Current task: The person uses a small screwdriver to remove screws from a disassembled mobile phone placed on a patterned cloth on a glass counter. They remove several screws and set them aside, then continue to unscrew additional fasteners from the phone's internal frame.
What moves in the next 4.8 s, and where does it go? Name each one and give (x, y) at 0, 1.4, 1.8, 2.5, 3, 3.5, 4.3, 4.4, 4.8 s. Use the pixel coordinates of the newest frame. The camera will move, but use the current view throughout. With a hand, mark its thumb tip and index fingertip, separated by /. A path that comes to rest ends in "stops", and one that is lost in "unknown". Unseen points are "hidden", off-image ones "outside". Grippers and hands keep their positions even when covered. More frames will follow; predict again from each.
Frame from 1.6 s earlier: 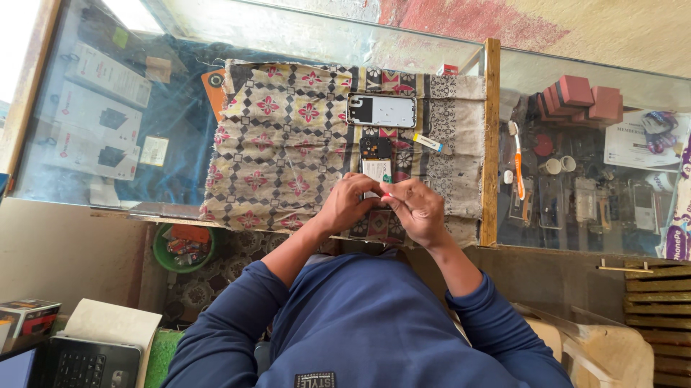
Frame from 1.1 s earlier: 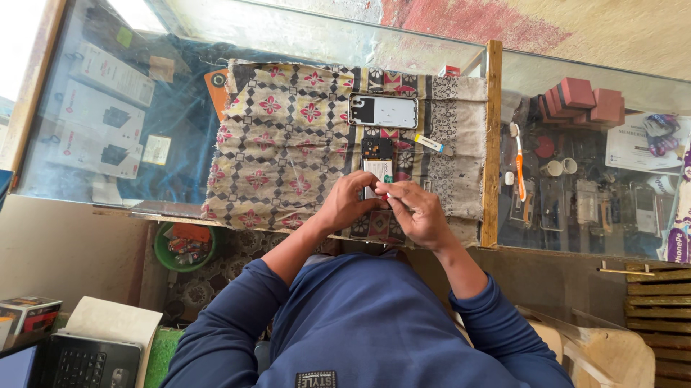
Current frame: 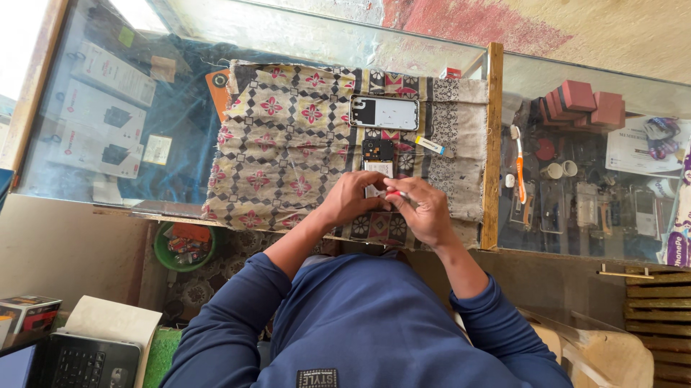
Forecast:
left hand: (385, 199)/(385, 185) (369, 215)/(373, 188) (370, 215)/(374, 188) (379, 205)/(386, 193) (386, 209)/(390, 203) (386, 209)/(391, 201) (385, 206)/(386, 196) (386, 206)/(386, 192) (373, 207)/(372, 201)
right hand: (388, 198)/(385, 181) (404, 203)/(403, 196) (393, 199)/(405, 189) (397, 197)/(392, 181) (396, 206)/(391, 195) (395, 204)/(387, 185) (389, 204)/(384, 184) (391, 198)/(387, 180) (402, 189)/(394, 172)

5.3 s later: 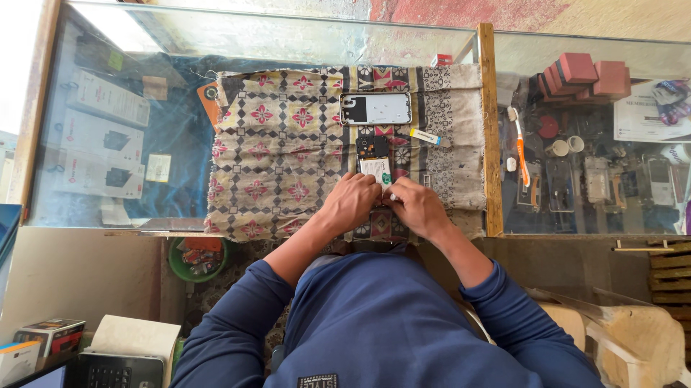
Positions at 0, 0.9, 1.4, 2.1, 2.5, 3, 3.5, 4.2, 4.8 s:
small red and white screwdriver: (392, 196) (402, 101) (408, 197) (417, 102) (422, 172) (413, 192) (414, 191) (412, 195) (398, 203)
left hand: (371, 202)/(372, 198) (369, 109)/(370, 109) (361, 199)/(359, 195) (365, 208)/(360, 196) (373, 212)/(370, 191) (378, 211)/(378, 194) stops
right hand: (387, 203)/(389, 195) (388, 98)/(395, 101) (395, 206)/(401, 199) (412, 106)/(414, 109) (419, 176)/(411, 154) (406, 193)/(410, 177) (408, 192)/(413, 176) (403, 196)/(408, 181) (397, 206)/(391, 190)

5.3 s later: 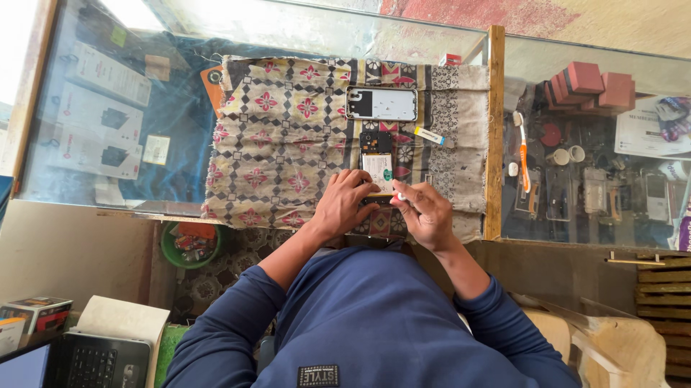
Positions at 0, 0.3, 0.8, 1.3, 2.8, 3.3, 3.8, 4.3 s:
left hand: (376, 208)/(377, 190) (378, 207)/(378, 190) (384, 204)/(392, 195) (388, 201)/(397, 193) (394, 205)/(394, 183) (395, 203)/(400, 176) (369, 206)/(371, 193) (374, 210)/(375, 195)

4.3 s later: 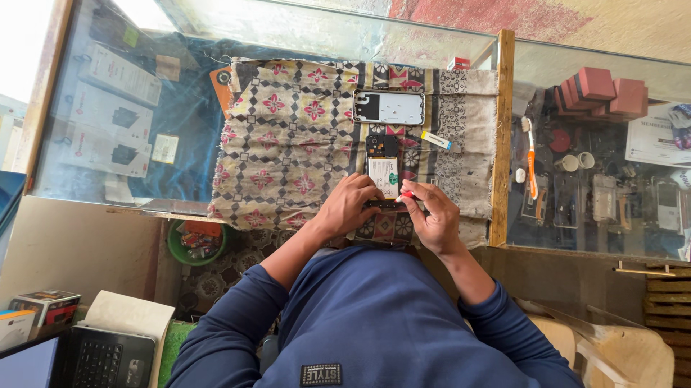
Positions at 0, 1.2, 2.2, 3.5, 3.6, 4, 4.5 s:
small red and white screwdriver: (405, 195) (398, 197) (397, 196) (410, 200) (409, 201) (398, 200) (413, 107)
left hand: (378, 213)/(381, 198) (384, 207)/(389, 196) (393, 205)/(394, 193) (389, 203)/(384, 200) (385, 202)/(383, 197) (387, 198)/(382, 193) (397, 105)/(389, 108)
right hand: (404, 197)/(406, 181) (393, 202)/(390, 187) (394, 211)/(391, 197) (399, 209)/(403, 200) (397, 209)/(402, 201) (393, 205)/(401, 199) (394, 109)/(401, 109)

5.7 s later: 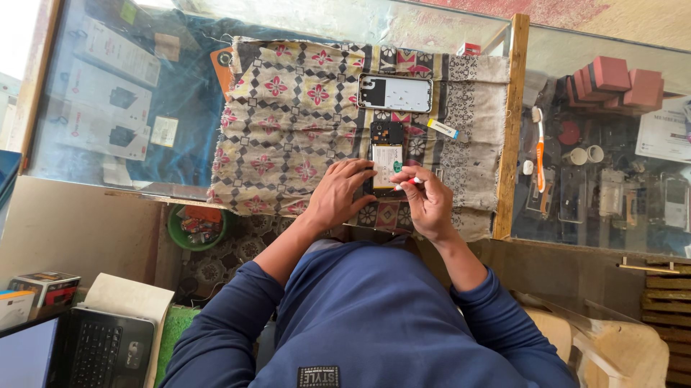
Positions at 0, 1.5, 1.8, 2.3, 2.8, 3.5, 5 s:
small red and white screwdriver: (409, 183) (389, 187) (395, 188) (393, 184) (400, 187) (396, 188) (397, 180)
left hand: (373, 200)/(374, 172) (376, 200)/(385, 183) (382, 199)/(383, 190) (381, 196)/(380, 186) (379, 195)/(379, 185) (385, 194)/(381, 184) (363, 176)/(371, 162)
right hand: (404, 182)/(405, 169) (389, 190)/(384, 176) (388, 187)/(389, 171) (391, 190)/(387, 174) (398, 190)/(393, 176) (391, 191)/(391, 177) (393, 186)/(397, 171)

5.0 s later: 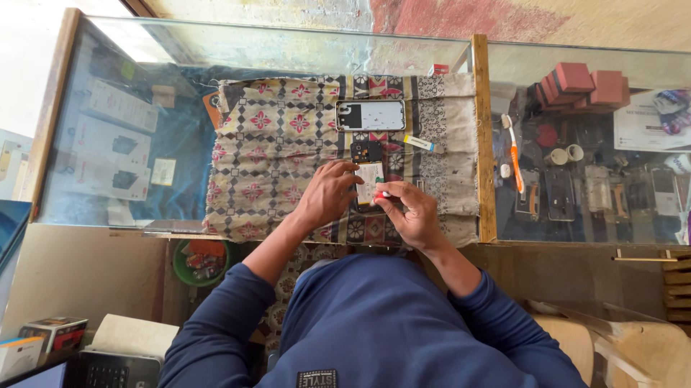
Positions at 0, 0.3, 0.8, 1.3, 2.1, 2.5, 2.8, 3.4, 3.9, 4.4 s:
small red and white screwdriver: (382, 195) (379, 193) (370, 203) (364, 203) (365, 204) (363, 204) (361, 200) (356, 204) (353, 207) (362, 197)
left hand: (353, 195)/(359, 181) (353, 204)/(358, 181) (354, 205)/(359, 182) (355, 204)/(359, 182) (356, 203)/(360, 184) (357, 210)/(360, 203) (358, 209)/(360, 200) (355, 212)/(360, 192) (354, 213)/(354, 199) (370, 210)/(360, 188)
right hand: (379, 201)/(381, 186) (374, 199)/(376, 184) (363, 207)/(369, 194) (365, 209)/(360, 195) (364, 211)/(359, 195) (364, 209)/(356, 197) (364, 202)/(354, 193) (358, 211)/(347, 201) (354, 212)/(347, 200) (366, 200)/(359, 189)

